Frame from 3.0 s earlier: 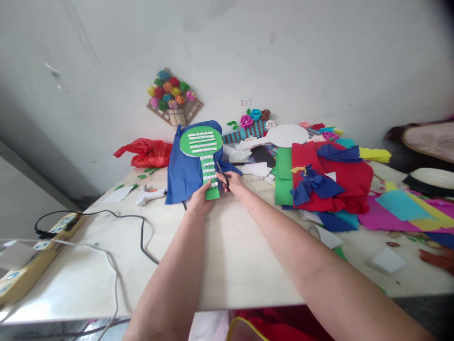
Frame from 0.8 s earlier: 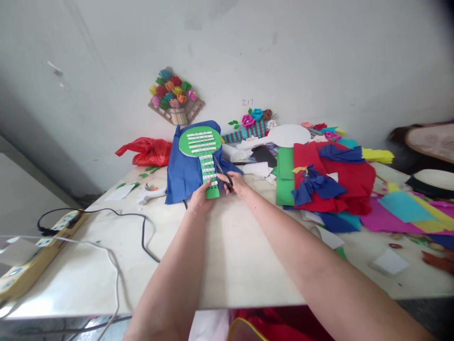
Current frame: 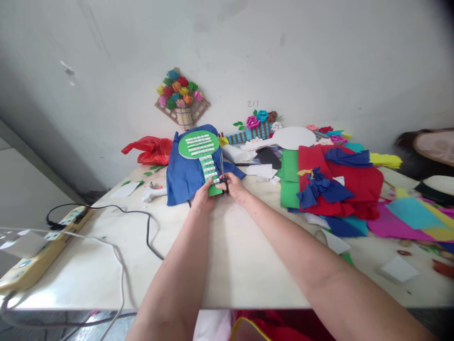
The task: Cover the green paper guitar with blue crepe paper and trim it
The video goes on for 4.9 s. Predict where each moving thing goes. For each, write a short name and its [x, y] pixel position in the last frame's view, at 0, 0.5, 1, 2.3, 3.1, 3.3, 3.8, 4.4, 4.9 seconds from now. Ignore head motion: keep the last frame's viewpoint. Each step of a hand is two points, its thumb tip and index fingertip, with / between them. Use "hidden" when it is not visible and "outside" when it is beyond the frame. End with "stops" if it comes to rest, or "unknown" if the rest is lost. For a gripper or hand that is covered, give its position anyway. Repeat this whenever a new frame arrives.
green paper guitar with white strips: [202, 154] [206, 165] [207, 164] [207, 164] [201, 161] stops
black-handled scissors: [224, 177] [226, 175] [229, 173] [233, 176] [229, 169] [230, 169] [226, 178] [225, 185] [223, 185]
left hand: [213, 177]/[215, 176] [207, 177]/[212, 175] [205, 182]/[206, 179] [204, 180]/[205, 178] [200, 182]/[202, 178] [200, 182]/[202, 178] [199, 182]/[206, 178] [204, 179]/[206, 176] [205, 181]/[206, 177]
right hand: [215, 184]/[221, 178] [219, 183]/[223, 177] [223, 180]/[226, 175] [226, 179]/[229, 173] [222, 176]/[224, 168] [224, 175]/[227, 171] [218, 176]/[225, 184] [216, 182]/[227, 194] [211, 181]/[223, 192]

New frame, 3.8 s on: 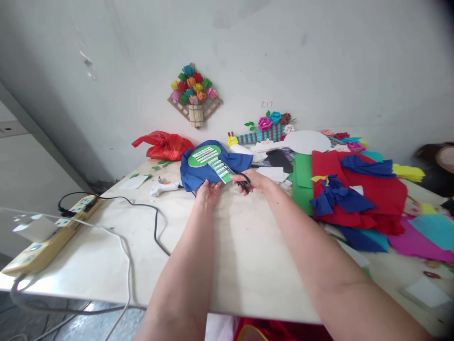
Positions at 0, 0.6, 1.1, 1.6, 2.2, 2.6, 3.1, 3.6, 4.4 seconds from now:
black-handled scissors: [237, 178] [236, 185] [234, 185] [230, 185] [228, 184] [228, 185] [228, 184] [227, 184] [224, 180]
right hand: [229, 176]/[235, 184] [227, 181]/[236, 194] [222, 180]/[233, 192] [223, 175]/[230, 191] [223, 173]/[227, 189] [220, 174]/[226, 188] [221, 174]/[226, 188] [219, 175]/[225, 187] [215, 169]/[223, 185]

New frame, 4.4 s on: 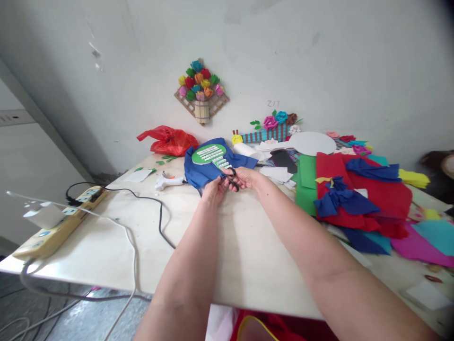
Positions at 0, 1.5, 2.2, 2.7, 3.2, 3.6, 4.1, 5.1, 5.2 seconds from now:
black-handled scissors: [228, 177] [227, 175] [227, 176] [226, 175] [231, 176] [252, 160] [242, 169] stops
right hand: [220, 166]/[228, 181] [219, 163]/[225, 180] [217, 166]/[225, 179] [215, 165]/[222, 178] [221, 168]/[229, 182] [245, 155]/[248, 163] [233, 173]/[238, 170] [238, 176]/[240, 170] [240, 177]/[240, 171]

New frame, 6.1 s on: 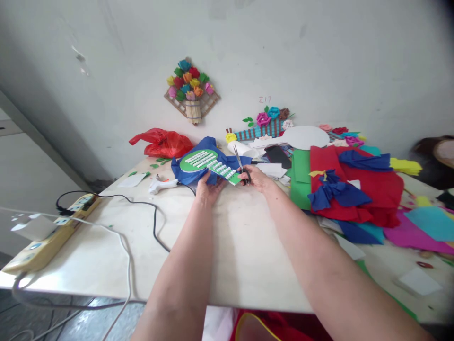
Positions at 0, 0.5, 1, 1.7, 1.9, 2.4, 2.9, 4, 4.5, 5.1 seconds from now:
black-handled scissors: [241, 167] [240, 172] [242, 169] [240, 170] [240, 170] [240, 169] [237, 180] [231, 180] [229, 178] [224, 176]
left hand: [211, 171]/[213, 169] [190, 171]/[199, 168] [208, 183]/[202, 177] [215, 182]/[208, 176] [212, 180]/[208, 177] [216, 179]/[209, 175] [212, 180]/[208, 178] [211, 177]/[210, 172] stops
right hand: [239, 177]/[238, 170] [238, 181]/[237, 175] [240, 177]/[240, 171] [240, 180]/[239, 172] [238, 181]/[238, 174] [238, 177]/[240, 173] [229, 178]/[238, 187] [223, 172]/[229, 185] [217, 172]/[228, 184] [212, 174]/[224, 182]

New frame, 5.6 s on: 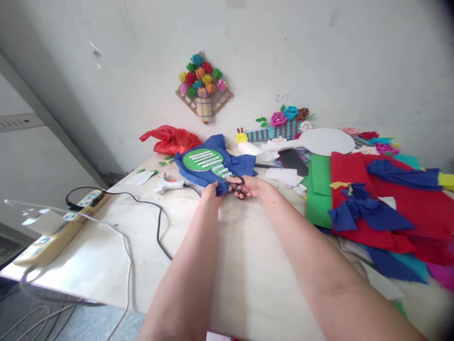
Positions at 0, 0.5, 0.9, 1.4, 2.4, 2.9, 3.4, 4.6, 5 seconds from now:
black-handled scissors: [231, 185] [232, 186] [229, 183] [228, 184] [225, 182] stops
right hand: [226, 174]/[231, 190] [225, 178]/[230, 190] [221, 175]/[227, 189] [220, 176]/[226, 188] [217, 175]/[224, 186] [214, 172]/[223, 185] stops

